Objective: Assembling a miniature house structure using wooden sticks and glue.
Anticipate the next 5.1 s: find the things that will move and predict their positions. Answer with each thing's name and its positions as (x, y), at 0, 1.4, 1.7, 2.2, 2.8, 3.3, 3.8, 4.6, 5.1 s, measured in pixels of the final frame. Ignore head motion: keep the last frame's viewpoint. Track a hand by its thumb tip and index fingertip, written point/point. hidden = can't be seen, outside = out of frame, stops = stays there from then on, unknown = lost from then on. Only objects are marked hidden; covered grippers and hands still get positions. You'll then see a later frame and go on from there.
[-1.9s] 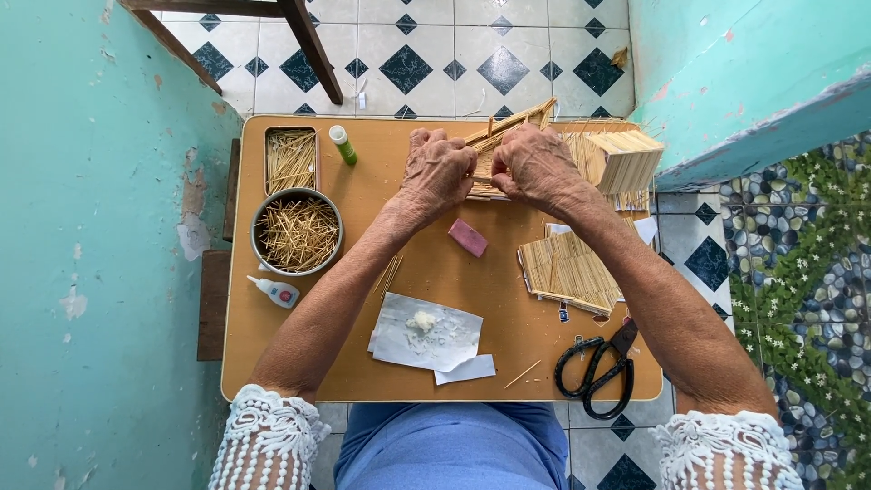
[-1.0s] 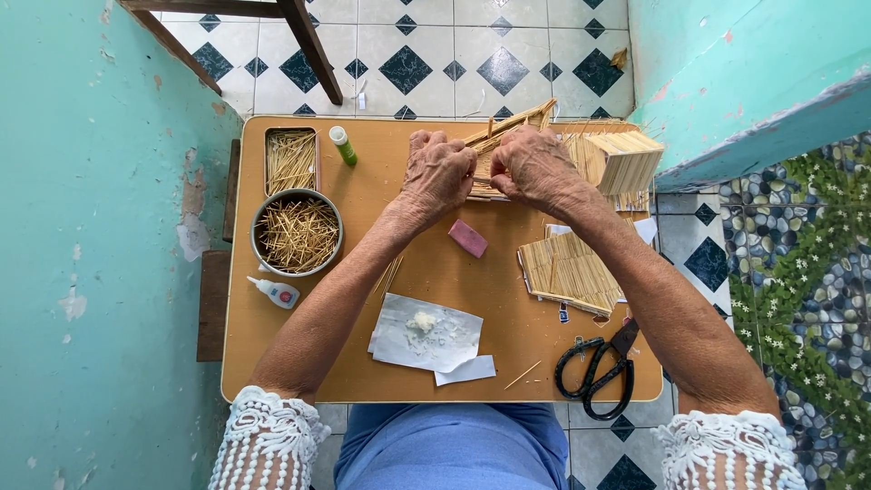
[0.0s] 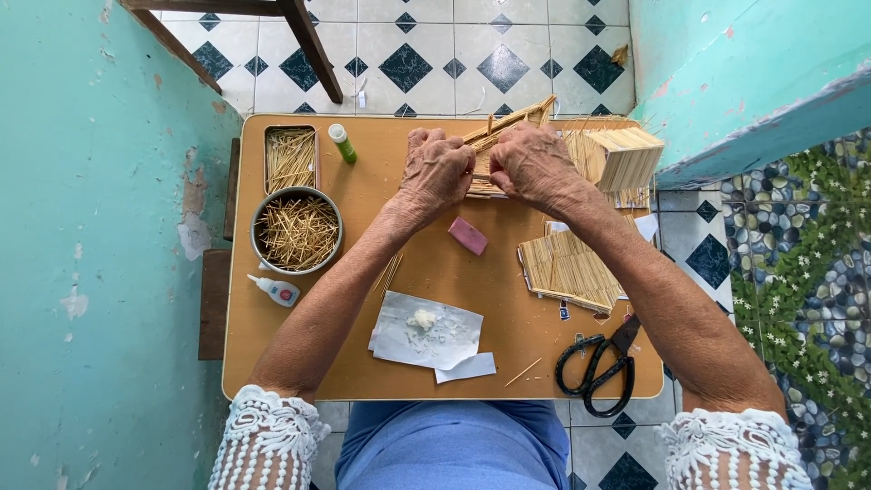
narrow white paper strip: (482, 177) (480, 176) (482, 175) (483, 176) (487, 170) (484, 239) (445, 285) (452, 286) (453, 287)
left hand: (467, 177)/(466, 172) (463, 178)/(467, 177) (468, 177)/(468, 169) (468, 175)/(468, 167) (468, 177)/(467, 169) (450, 225)/(459, 206) (432, 291)/(436, 279) (432, 292)/(436, 291) (414, 294)/(420, 293)
right hand: (496, 176)/(504, 178) (496, 173)/(507, 181) (496, 174)/(505, 179) (498, 172)/(505, 180) (496, 163)/(508, 173) (498, 237)/(506, 240) (462, 286)/(465, 288) (455, 292)/(461, 293) (448, 320)/(448, 320)

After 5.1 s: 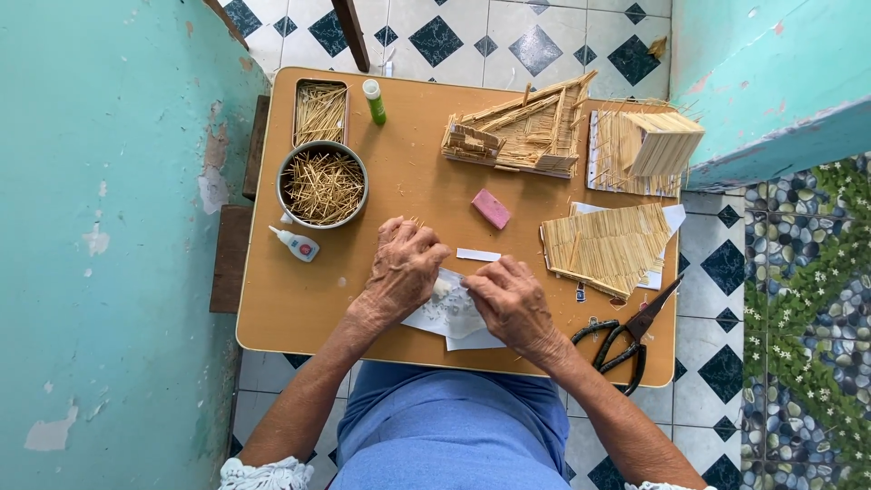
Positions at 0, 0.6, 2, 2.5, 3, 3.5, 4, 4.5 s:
left hand: (435, 260)/(441, 258) (420, 275)/(448, 249) (426, 277)/(441, 268) (457, 254)/(456, 258) stops
right hand: (469, 286)/(469, 286) (464, 297)/(457, 293) (475, 279)/(472, 280) (513, 266)/(493, 257) (504, 268)/(480, 251) (512, 268)/(490, 253) (511, 260)/(492, 253) (523, 264)/(498, 252)

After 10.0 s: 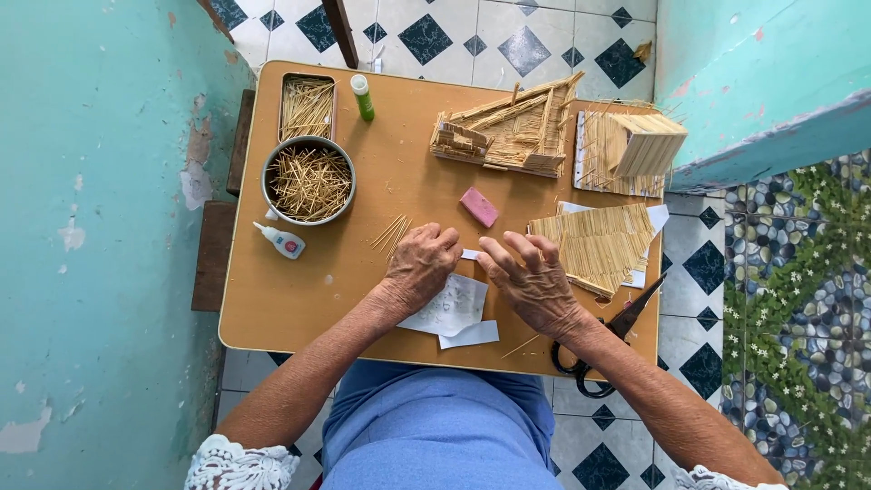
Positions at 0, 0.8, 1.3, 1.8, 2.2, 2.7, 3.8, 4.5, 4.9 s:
right hand: (507, 269)/(483, 257) (517, 260)/(498, 252) (519, 273)/(487, 255) (512, 260)/(493, 255) (516, 259)/(494, 254) (511, 257)/(491, 253) (487, 306)/(460, 296) (475, 296)/(462, 298) (496, 289)/(479, 294)

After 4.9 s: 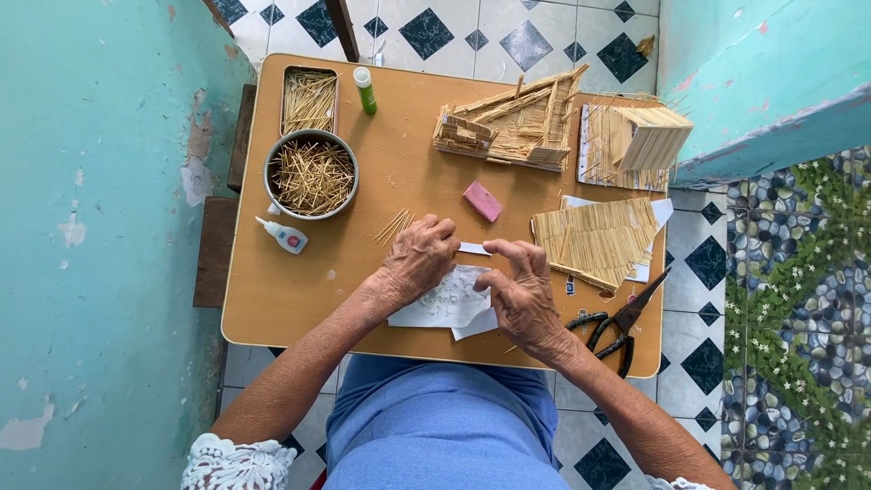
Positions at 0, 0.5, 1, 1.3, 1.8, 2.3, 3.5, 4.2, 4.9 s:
narrow white paper strip: (471, 248) (473, 247) (456, 245) (461, 243) (458, 244) hidden (463, 216) (468, 232) (467, 251)
left hand: (452, 260)/(445, 257) (450, 255)/(445, 259) (434, 243)/(441, 247) (432, 247)/(440, 249) (425, 248)/(436, 249) (426, 252)/(435, 250) (468, 229)/(464, 207) (470, 229)/(475, 217) (470, 245)/(476, 246)
right hand: (500, 283)/(483, 288) (488, 270)/(459, 244) (478, 274)/(455, 242) (468, 275)/(450, 245) (467, 278)/(449, 246) (470, 279)/(450, 250) (474, 240)/(465, 206) (489, 249)/(475, 212) (511, 262)/(487, 231)

